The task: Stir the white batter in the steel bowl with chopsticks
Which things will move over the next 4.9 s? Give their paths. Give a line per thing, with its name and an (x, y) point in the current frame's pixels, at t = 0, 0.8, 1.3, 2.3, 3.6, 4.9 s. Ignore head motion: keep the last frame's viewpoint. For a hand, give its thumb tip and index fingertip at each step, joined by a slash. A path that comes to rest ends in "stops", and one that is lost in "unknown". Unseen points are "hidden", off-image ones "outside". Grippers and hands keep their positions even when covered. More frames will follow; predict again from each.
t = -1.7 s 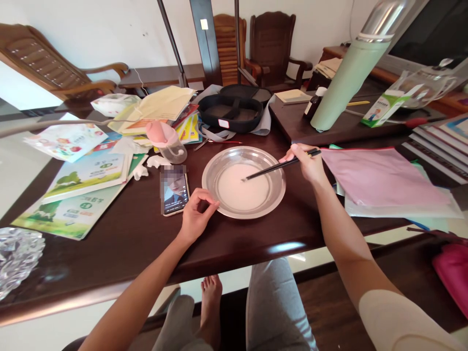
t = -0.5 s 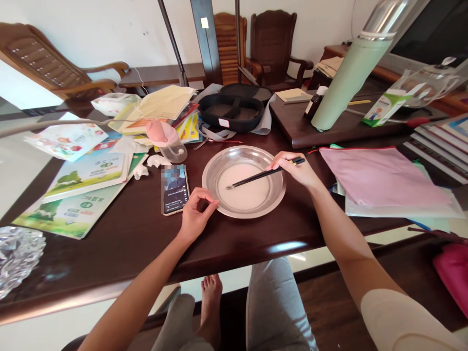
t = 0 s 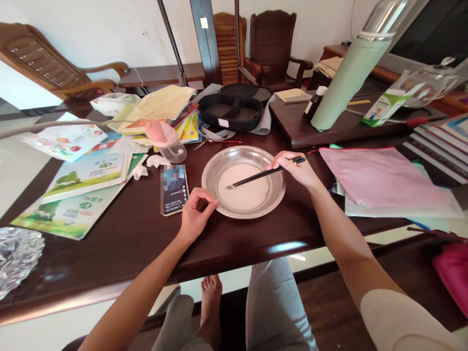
pair of black chopsticks: (266, 174) (276, 171) (271, 174) (266, 174) (279, 166) (275, 164)
right hand: (276, 159)/(275, 169) (284, 152)/(282, 166) (280, 157)/(278, 169) (277, 160)/(275, 170) (288, 149)/(284, 163) (284, 149)/(282, 162)

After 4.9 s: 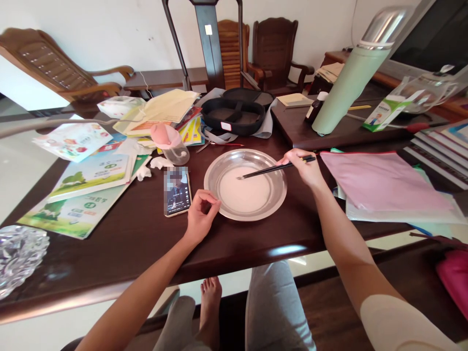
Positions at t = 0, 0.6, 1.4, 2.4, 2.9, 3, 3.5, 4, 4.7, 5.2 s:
pair of black chopsticks: (276, 168) (279, 174) (279, 169) (277, 177) (274, 178) (268, 178) (268, 177) (270, 172) (281, 173) (279, 175)
right hand: (286, 153)/(284, 166) (289, 153)/(287, 169) (288, 151)/(286, 166) (285, 156)/(283, 170) (282, 158)/(281, 171) (278, 163)/(277, 173) (279, 161)/(277, 172) (280, 158)/(278, 169) (290, 151)/(287, 167) (289, 153)/(286, 169)

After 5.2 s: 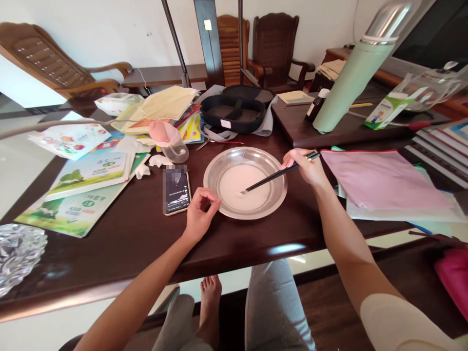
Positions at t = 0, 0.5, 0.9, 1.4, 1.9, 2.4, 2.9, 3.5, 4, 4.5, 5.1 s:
pair of black chopsticks: (279, 174) (277, 173) (281, 168) (283, 168) (284, 170) (284, 166) (280, 164) (284, 166) (281, 165) (280, 165) (292, 167)
left hand: (222, 198)/(214, 203) (222, 199)/(214, 202) (222, 200)/(214, 203) (222, 199)/(214, 205) (221, 199)/(213, 203) (219, 197)/(218, 193) (220, 198)/(217, 180) stops
right hand: (290, 151)/(286, 167) (287, 154)/(284, 168) (291, 149)/(288, 164) (293, 147)/(289, 163) (294, 147)/(290, 164) (296, 145)/(291, 162) (290, 147)/(286, 162) (294, 146)/(290, 162) (290, 148)/(287, 162) (288, 150)/(286, 162) (301, 143)/(296, 163)

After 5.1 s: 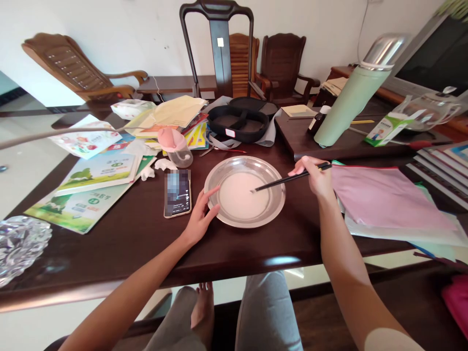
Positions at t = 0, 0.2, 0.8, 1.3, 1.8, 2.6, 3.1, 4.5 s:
pair of black chopsticks: (291, 178) (274, 187) (268, 183) (270, 182) (271, 182) (282, 185) (281, 188) (287, 184)
right hand: (300, 157)/(296, 175) (284, 170)/(281, 182) (279, 173)/(276, 181) (280, 172)/(277, 181) (279, 170)/(278, 179) (291, 164)/(288, 180) (289, 166)/(286, 182) (296, 161)/(293, 179)

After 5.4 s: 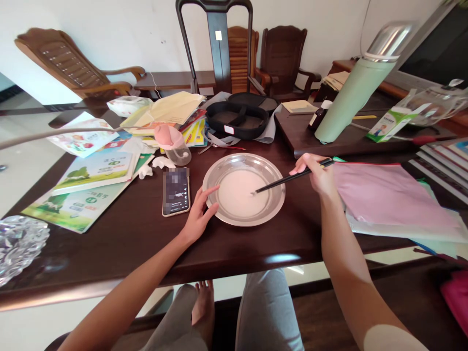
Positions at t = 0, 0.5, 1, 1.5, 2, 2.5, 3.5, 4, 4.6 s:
pair of black chopsticks: (291, 177) (290, 180) (289, 180) (288, 181) (288, 183) (287, 183) (284, 185) (282, 186) (270, 185)
right hand: (302, 154)/(297, 173) (300, 155)/(296, 175) (299, 156)/(295, 175) (296, 158)/(294, 176) (297, 158)/(294, 177) (295, 159)/(293, 177) (292, 161)/(289, 179) (290, 161)/(288, 178) (279, 170)/(278, 182)

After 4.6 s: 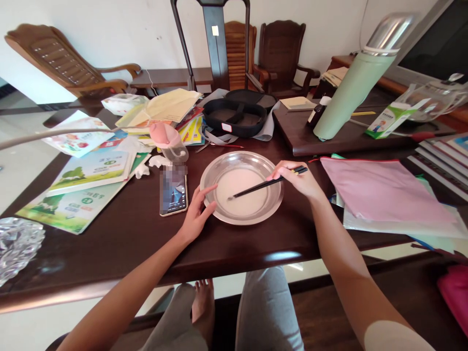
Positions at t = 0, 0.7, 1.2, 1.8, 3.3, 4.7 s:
pair of black chopsticks: (268, 183) (285, 173) (286, 174) (287, 178) stops
right hand: (277, 168)/(276, 180) (294, 153)/(291, 169) (295, 152)/(292, 170) (295, 154)/(292, 173) (291, 158)/(290, 176) (292, 157)/(290, 175)

